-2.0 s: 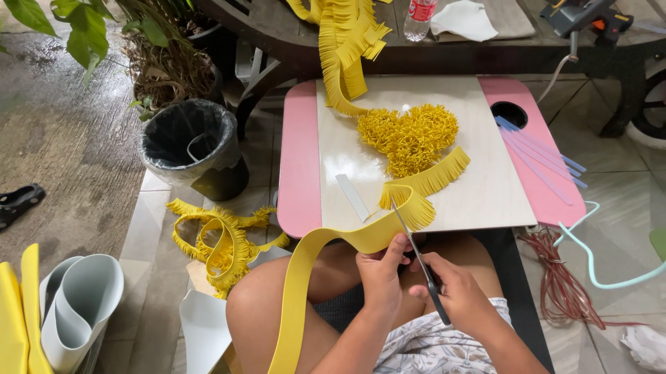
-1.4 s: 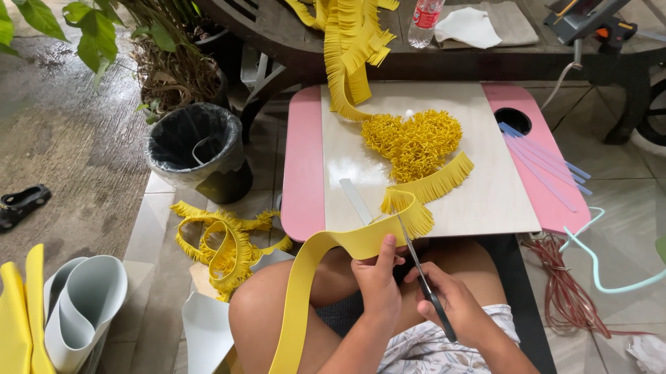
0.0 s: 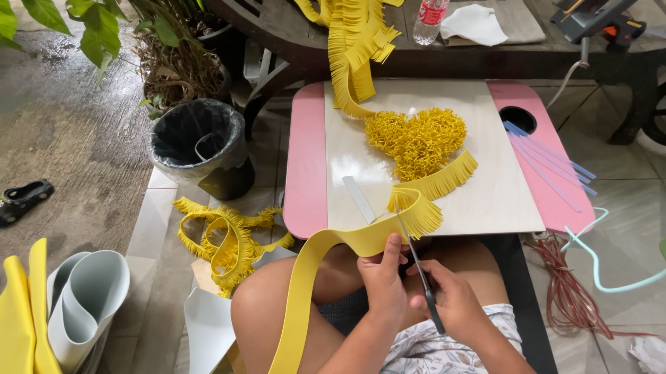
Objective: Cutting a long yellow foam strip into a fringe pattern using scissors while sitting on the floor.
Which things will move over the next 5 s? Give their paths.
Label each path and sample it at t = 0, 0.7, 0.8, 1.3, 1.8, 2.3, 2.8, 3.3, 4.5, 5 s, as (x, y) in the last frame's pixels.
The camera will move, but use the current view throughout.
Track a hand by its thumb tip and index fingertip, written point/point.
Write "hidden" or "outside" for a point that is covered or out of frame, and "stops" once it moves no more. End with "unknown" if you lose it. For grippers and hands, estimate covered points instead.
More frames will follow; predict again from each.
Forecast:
black-handled scissors: (421, 276) (424, 278) (423, 278) (424, 281) (428, 273) (428, 278) (427, 278) (432, 274) (467, 306) (496, 350)
long yellow foam strip: (359, 241) (359, 243) (359, 243) (359, 243) (359, 240) (359, 239) (358, 241) (360, 239) (400, 276) (427, 311)
left hand: (395, 237)/(396, 236) (398, 239)/(396, 238) (399, 239)/(398, 238) (398, 241)/(396, 239) (398, 243)/(400, 237) (398, 240)/(402, 239) (399, 241)/(401, 238) (404, 240)/(406, 236) (452, 286)/(448, 283) (479, 330)/(474, 318)
right hand: (408, 300)/(412, 276) (412, 304)/(414, 276) (411, 301)/(415, 273) (414, 305)/(411, 278) (411, 298)/(416, 277) (412, 297)/(414, 278) (410, 295)/(414, 278) (420, 292)/(420, 285) (460, 323)/(451, 319) outside/(472, 347)

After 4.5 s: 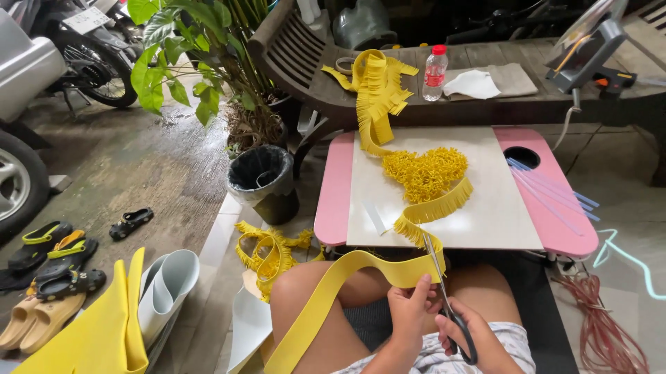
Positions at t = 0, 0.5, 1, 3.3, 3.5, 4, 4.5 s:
black-handled scissors: (446, 303) (460, 329) (493, 351) (473, 341) (459, 305) (420, 256) (417, 243)
long yellow foam strip: (387, 269) (400, 287) (403, 297) (402, 313) (394, 288) (376, 251) (362, 229)
left hand: (425, 277)/(426, 278) (437, 302)/(437, 297) (409, 356)/(422, 351) (428, 371)/(429, 366) (419, 314)/(423, 307) (421, 309)/(422, 308) (393, 249)/(389, 242)
right hand: (439, 316)/(435, 316) (439, 368)/(443, 329) (474, 370)/(469, 346) outside/(450, 345) (454, 338)/(438, 312) (420, 281)/(407, 267) (409, 257)/(406, 247)

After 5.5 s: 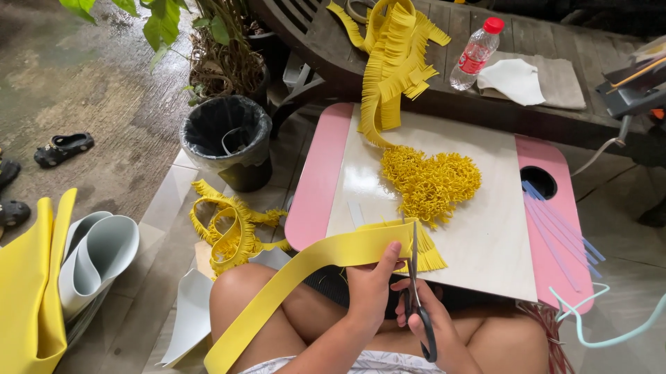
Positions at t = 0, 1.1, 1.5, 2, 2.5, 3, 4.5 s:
long yellow foam strip: (349, 249) (347, 254) (347, 258) (342, 256) (344, 260) stops
left hand: (396, 248)/(393, 241) (393, 252)/(390, 247) (397, 257)/(395, 256) (387, 250)/(383, 246) (392, 257)/(389, 253) (391, 257)/(388, 252) (394, 261)/(393, 259)
right hand: (413, 311)/(395, 288) (406, 316)/(397, 298) (398, 313)/(402, 299) (395, 319)/(398, 299) (403, 315)/(396, 298) (402, 321)/(398, 301) (390, 321)/(401, 296)

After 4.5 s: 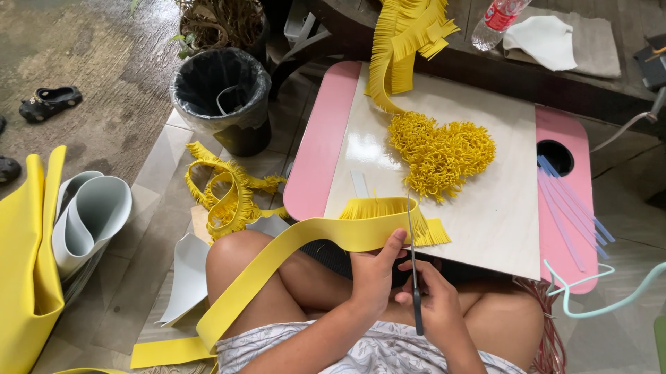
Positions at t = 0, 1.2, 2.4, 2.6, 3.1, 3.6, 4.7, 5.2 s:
right hand: (391, 295)/(403, 269) (397, 295)/(399, 275) (407, 294)/(397, 273) (402, 293)/(400, 273) (405, 295)/(400, 272) (403, 296)/(400, 271) (405, 293)/(399, 275) (398, 290)/(401, 277)

